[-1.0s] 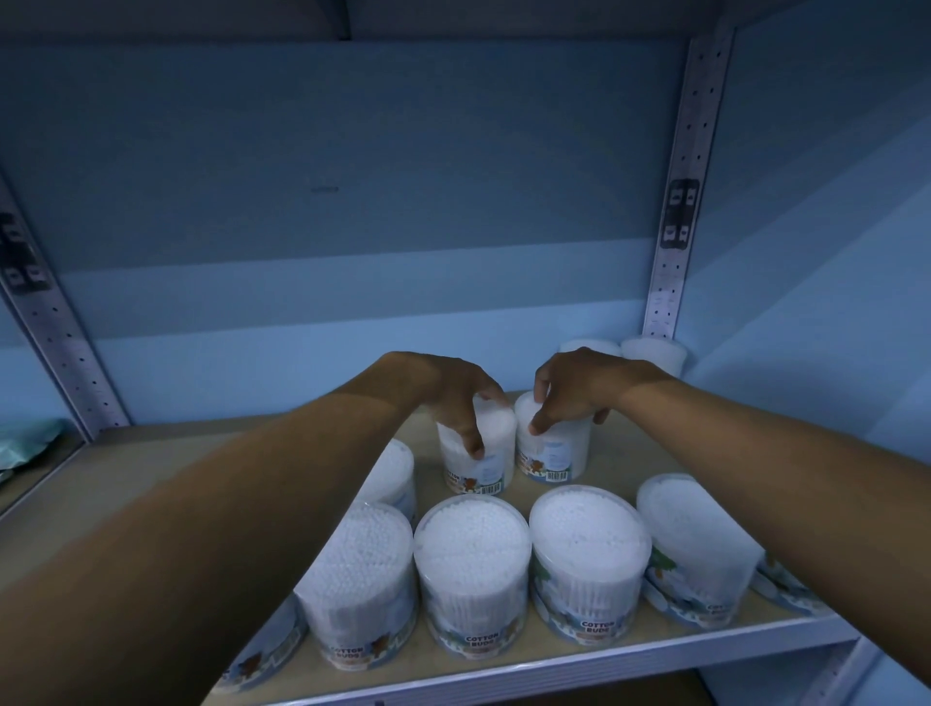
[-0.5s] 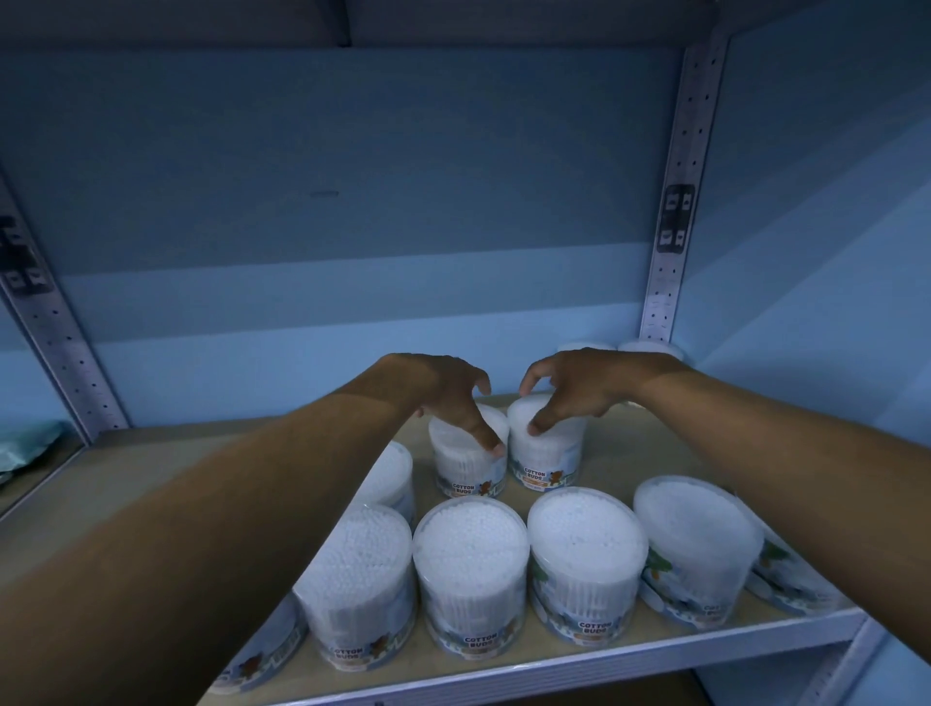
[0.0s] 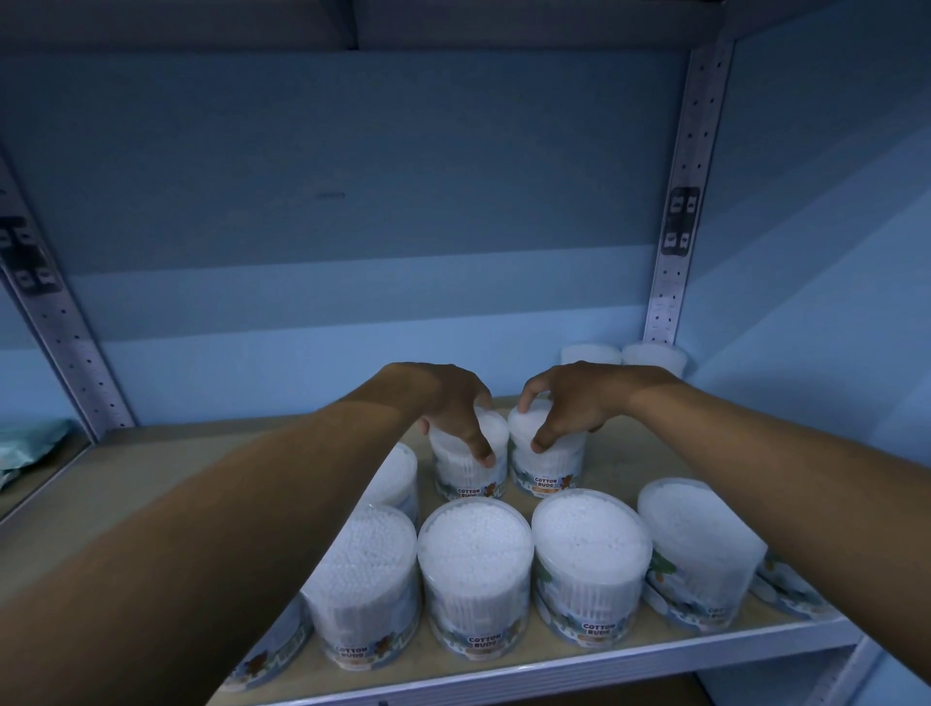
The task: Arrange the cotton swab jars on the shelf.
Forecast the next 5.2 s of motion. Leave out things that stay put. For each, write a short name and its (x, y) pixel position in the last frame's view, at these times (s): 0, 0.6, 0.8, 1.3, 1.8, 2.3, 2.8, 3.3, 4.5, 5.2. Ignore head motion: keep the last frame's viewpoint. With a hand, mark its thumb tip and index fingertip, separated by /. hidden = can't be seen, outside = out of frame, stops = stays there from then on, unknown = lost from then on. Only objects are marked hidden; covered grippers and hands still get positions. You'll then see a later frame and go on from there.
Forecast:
cotton swab jar: (470, 459) (463, 469) (462, 471) (463, 478) (463, 480) (496, 491) stops
cotton swab jar: (591, 360) (591, 360) (591, 360) (591, 360) (591, 360) (591, 360) (603, 373) (595, 375) (597, 405) (603, 417)
cotton swab jar: (655, 361) (655, 361) (655, 361) (655, 361) (655, 361) (655, 361) (648, 375) (649, 378) (660, 410) (671, 423)
left hand: (493, 459)/(489, 403) (503, 470)/(479, 421) (507, 471)/(481, 424) (505, 477)/(483, 431) (504, 482)/(482, 433) (538, 438)/(522, 397) (601, 400)/(586, 353) (607, 381)/(587, 340) (614, 398)/(595, 368) (619, 417)/(598, 373)
right hand: (529, 447)/(517, 409) (535, 462)/(512, 416) (523, 463)/(511, 426) (526, 465)/(513, 435) (522, 463)/(517, 431) (591, 412)/(581, 400) (642, 386)/(641, 353) (629, 361)/(637, 332) (635, 397)/(628, 365) (636, 405)/(643, 375)

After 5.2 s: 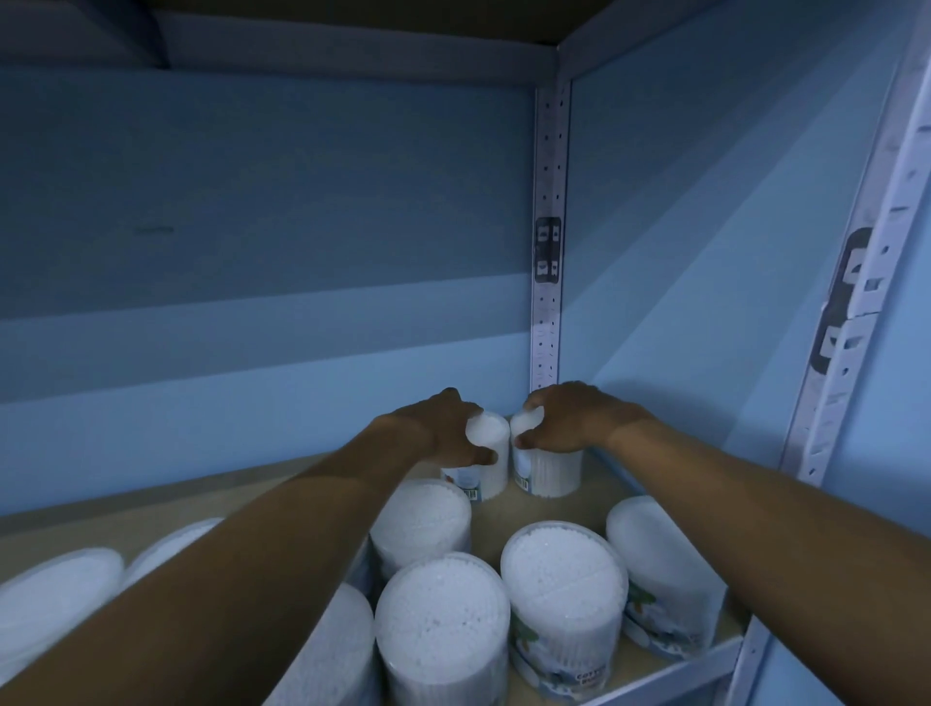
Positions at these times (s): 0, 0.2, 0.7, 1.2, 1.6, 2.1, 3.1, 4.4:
cotton swab jar: (477, 459) (475, 458) (477, 464) (475, 465) (479, 471) (479, 470) (496, 499) (517, 515)
cotton swab jar: (547, 457) (547, 456) (548, 459) (548, 459) (551, 461) (552, 460) (576, 483) (602, 493)
left hand: (498, 455)/(480, 409) (502, 448)/(485, 394) (511, 445)/(483, 410) (495, 456)/(486, 410) (515, 457)/(479, 422) (508, 463)/(488, 421) (547, 476)/(487, 451) (576, 493)/(508, 466)
right hand: (513, 441)/(524, 407) (514, 442)/(536, 408) (546, 457)/(524, 420) (526, 452)/(536, 416) (545, 457)/(525, 420) (527, 447)/(526, 417) (562, 480)/(530, 434) (585, 492)/(558, 441)

